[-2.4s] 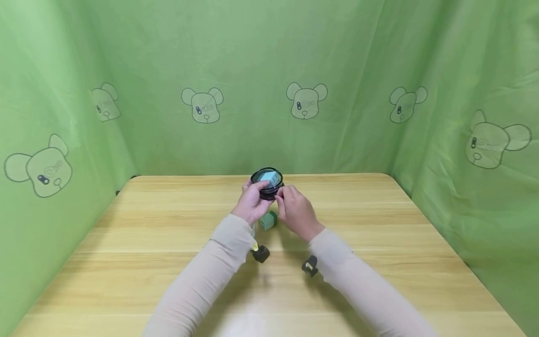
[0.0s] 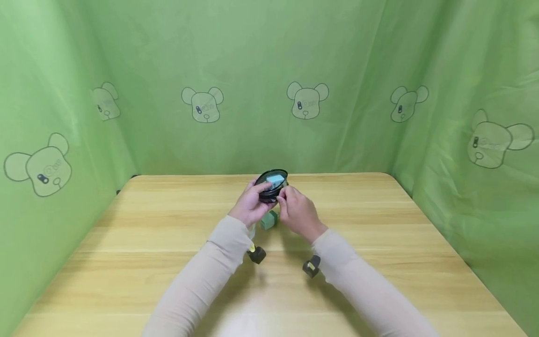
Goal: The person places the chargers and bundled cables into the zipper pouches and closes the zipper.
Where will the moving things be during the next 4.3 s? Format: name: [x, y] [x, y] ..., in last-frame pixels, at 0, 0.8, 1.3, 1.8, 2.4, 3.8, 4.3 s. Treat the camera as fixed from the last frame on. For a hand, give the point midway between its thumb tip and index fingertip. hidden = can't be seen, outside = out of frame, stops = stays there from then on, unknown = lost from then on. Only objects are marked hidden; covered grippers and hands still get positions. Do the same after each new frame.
black zipper pouch with clear window: [271, 185] [271, 187] [266, 188] [247, 192] [217, 201] [209, 213] [208, 216]
left hand: [280, 180] [280, 182] [274, 183] [254, 187] [224, 196] [222, 202] [217, 195]
right hand: [293, 197] [297, 198] [301, 197] [309, 197] [320, 200] [327, 204] [324, 207]

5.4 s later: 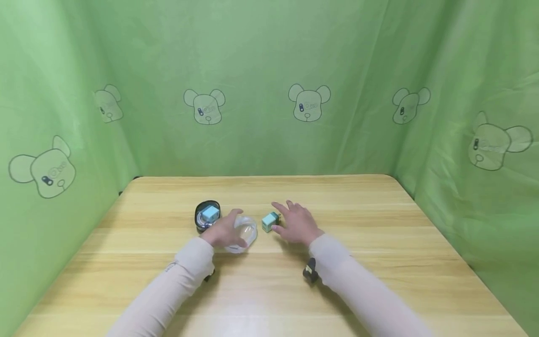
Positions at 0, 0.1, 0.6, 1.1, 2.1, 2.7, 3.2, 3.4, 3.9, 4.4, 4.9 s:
white zipper pouch with clear window: [242, 234] [242, 232] [246, 225] [250, 206] [258, 196] [259, 193] [256, 190] [258, 194] [258, 190] stops
teal charger plug: [270, 222] [270, 222] [270, 222] [274, 224] [292, 209] [299, 203] [299, 203] [300, 203] [302, 201] [304, 199] [304, 196]
left hand: [258, 226] [258, 224] [258, 213] [256, 200] [269, 188] [273, 190] [269, 185] [259, 182] [262, 185] [265, 185] [267, 181]
right hand: [285, 214] [283, 215] [282, 220] [286, 222] [305, 208] [312, 202] [311, 202] [313, 201] [314, 200] [317, 197] [317, 194]

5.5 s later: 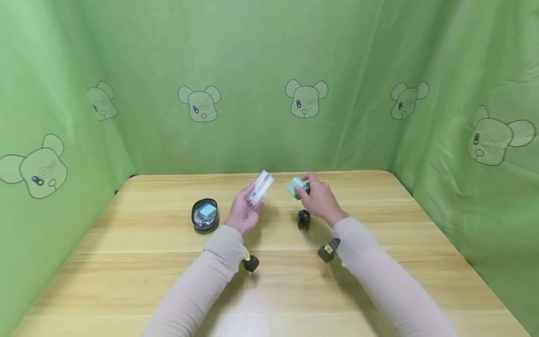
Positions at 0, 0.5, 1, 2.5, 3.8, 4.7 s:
white zipper pouch with clear window: [260, 188] [263, 189] [267, 190] stops
teal charger plug: [298, 187] [294, 183] [287, 184] [284, 188] [277, 191] [275, 192]
left hand: [269, 183] [277, 190] [279, 194] [284, 194] [278, 192] [276, 191]
right hand: [311, 182] [307, 178] [300, 178] [295, 186] [306, 187] [311, 212]

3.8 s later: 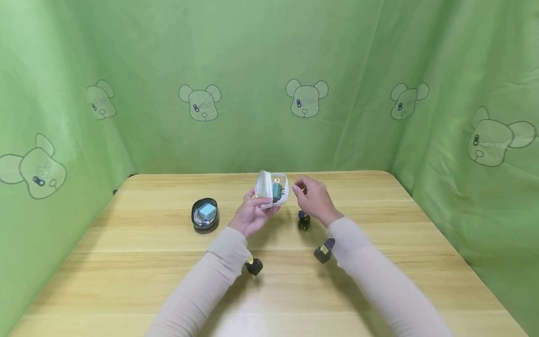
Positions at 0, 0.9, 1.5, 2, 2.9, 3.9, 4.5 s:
bundled black cable: [303, 220] [303, 219] [305, 217] [303, 218] [305, 208] [302, 197] [299, 189]
right hand: [306, 187] [311, 212] [314, 215] [316, 213] [320, 203] [319, 191] [315, 183]

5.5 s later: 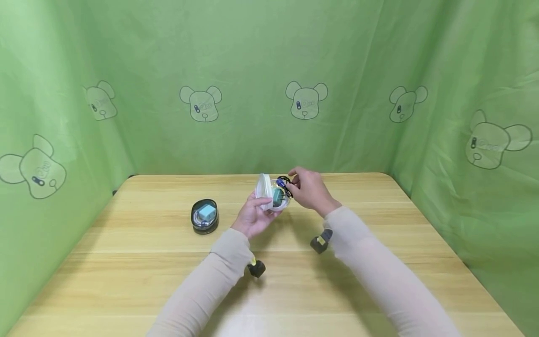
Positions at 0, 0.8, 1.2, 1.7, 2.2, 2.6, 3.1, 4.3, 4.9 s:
white zipper pouch with clear window: [271, 193] [272, 193] [272, 193] [271, 192] [268, 191] [268, 190] [270, 189] [262, 184] [263, 182]
teal charger plug: [278, 198] [280, 199] [280, 199] [278, 196] [276, 191] [275, 189] hidden [266, 184] [267, 179]
bundled black cable: [285, 185] [281, 190] [280, 194] [278, 201] [275, 201] [275, 200] [268, 192] [262, 188] [265, 185]
left hand: [281, 192] [285, 192] [285, 191] [284, 191] [280, 188] [282, 188] [278, 181] stops
right hand: [300, 180] [293, 183] [291, 184] [293, 183] [291, 191] [289, 199] [288, 192] [295, 191] [287, 200]

